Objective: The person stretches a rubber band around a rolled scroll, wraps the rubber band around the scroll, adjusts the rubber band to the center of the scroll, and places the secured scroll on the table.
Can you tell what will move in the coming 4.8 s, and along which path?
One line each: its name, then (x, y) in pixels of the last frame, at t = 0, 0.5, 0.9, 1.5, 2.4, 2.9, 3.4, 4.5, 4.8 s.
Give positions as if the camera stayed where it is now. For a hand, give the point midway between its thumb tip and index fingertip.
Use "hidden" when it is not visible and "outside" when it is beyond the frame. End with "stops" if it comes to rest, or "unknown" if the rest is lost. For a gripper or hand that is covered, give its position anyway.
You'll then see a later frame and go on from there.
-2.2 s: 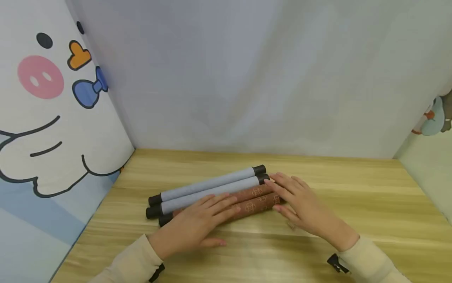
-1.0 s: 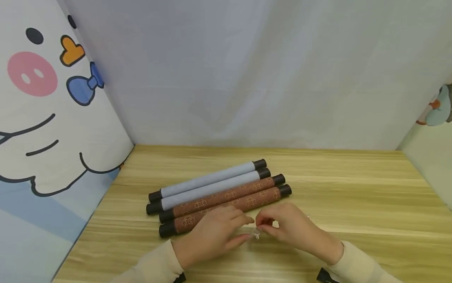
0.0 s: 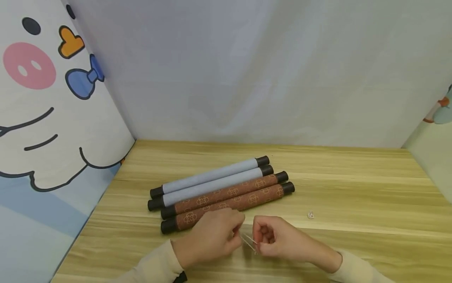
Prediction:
brown patterned scroll: (227, 202) (227, 202) (227, 202) (227, 202) (227, 202) (227, 202) (227, 202) (223, 210) (224, 211)
white rubber band: (249, 241) (244, 231) (245, 238) (256, 231) (249, 231) (264, 247) (244, 253) (290, 210) (296, 197)
left hand: (232, 229) (237, 232) (238, 231) (248, 236) (237, 224) (265, 279) (243, 240) (206, 213) (204, 212)
right hand: (253, 238) (242, 220) (240, 230) (260, 219) (257, 234) (247, 229) outside (281, 210) (280, 196)

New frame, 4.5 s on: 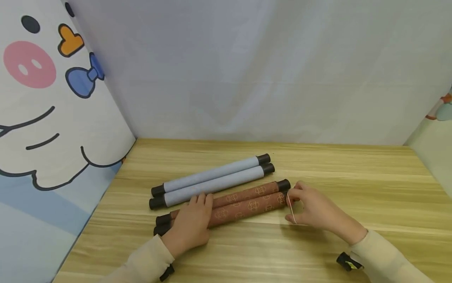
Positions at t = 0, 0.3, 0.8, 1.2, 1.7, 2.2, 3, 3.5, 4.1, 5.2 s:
brown patterned scroll: (225, 208) (225, 209) (231, 210) (229, 216) (226, 215) (226, 216) (225, 215) (227, 218) (229, 227) (215, 206)
white rubber band: (291, 208) (298, 195) (298, 196) (294, 211) (296, 216) (295, 219) (294, 217) (296, 220) (297, 236) (287, 203)
left hand: (208, 211) (206, 210) (209, 210) (207, 209) (204, 209) (204, 209) (203, 209) (205, 210) (207, 212) (194, 203)
right hand: (282, 208) (282, 194) (277, 188) (281, 193) (291, 192) (287, 212) (288, 210) (286, 198) (292, 207) (276, 194)

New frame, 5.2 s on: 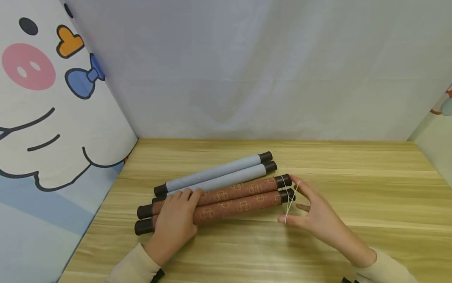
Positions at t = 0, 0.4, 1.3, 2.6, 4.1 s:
brown patterned scroll: (216, 204) (226, 214) (224, 215) (221, 216) (226, 221)
white rubber band: (289, 200) (302, 210) (298, 219) (291, 218) (286, 226)
left hand: (195, 201) (202, 204) (202, 205) (209, 212) (211, 213)
right hand: (278, 191) (282, 187) (298, 178) (282, 206) (273, 194)

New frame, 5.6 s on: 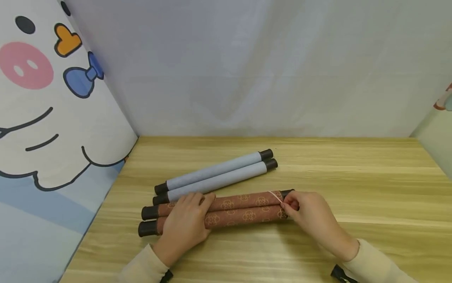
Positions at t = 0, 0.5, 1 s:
brown patterned scroll: (220, 212) (217, 198) (202, 205)
white rubber band: (278, 199) (274, 185) (253, 194)
left hand: (211, 207) (205, 199) (192, 204)
right hand: (278, 203) (276, 206) (280, 221)

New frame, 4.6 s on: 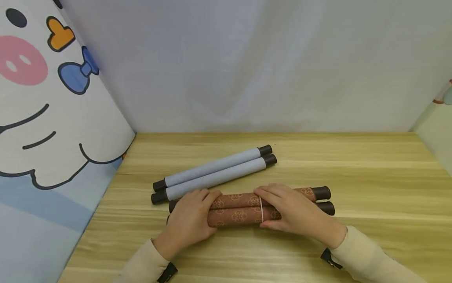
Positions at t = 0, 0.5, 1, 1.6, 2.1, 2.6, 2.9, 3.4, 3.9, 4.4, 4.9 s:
brown patterned scroll: (251, 208) (240, 203) (238, 202) (237, 211) (237, 213) stops
white rubber band: (261, 209) (249, 203) (247, 202) (247, 212) (244, 214) stops
white rubber band: hidden hidden hidden hidden hidden (316, 205) (316, 205) (316, 205) (316, 205) (294, 188) (254, 211)
left hand: (216, 205) (207, 202) (207, 201) (211, 209) (209, 214) (211, 203) (214, 200) (215, 203) (216, 205) (221, 202) (248, 206)
right hand: (253, 203) (275, 195) (274, 194) (275, 205) (271, 209) (293, 179) (300, 183) (302, 190) (308, 199) (288, 186) (253, 207)

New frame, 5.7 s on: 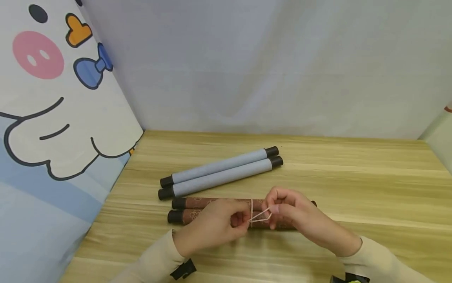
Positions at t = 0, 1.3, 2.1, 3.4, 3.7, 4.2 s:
white rubber band: (261, 216) (260, 215) (259, 203) (266, 214) (269, 212) (261, 212)
left hand: (242, 220) (251, 216) (240, 211) (249, 245) (249, 253) (244, 235)
right hand: (264, 207) (258, 209) (266, 197) (258, 195) (263, 187) (253, 207)

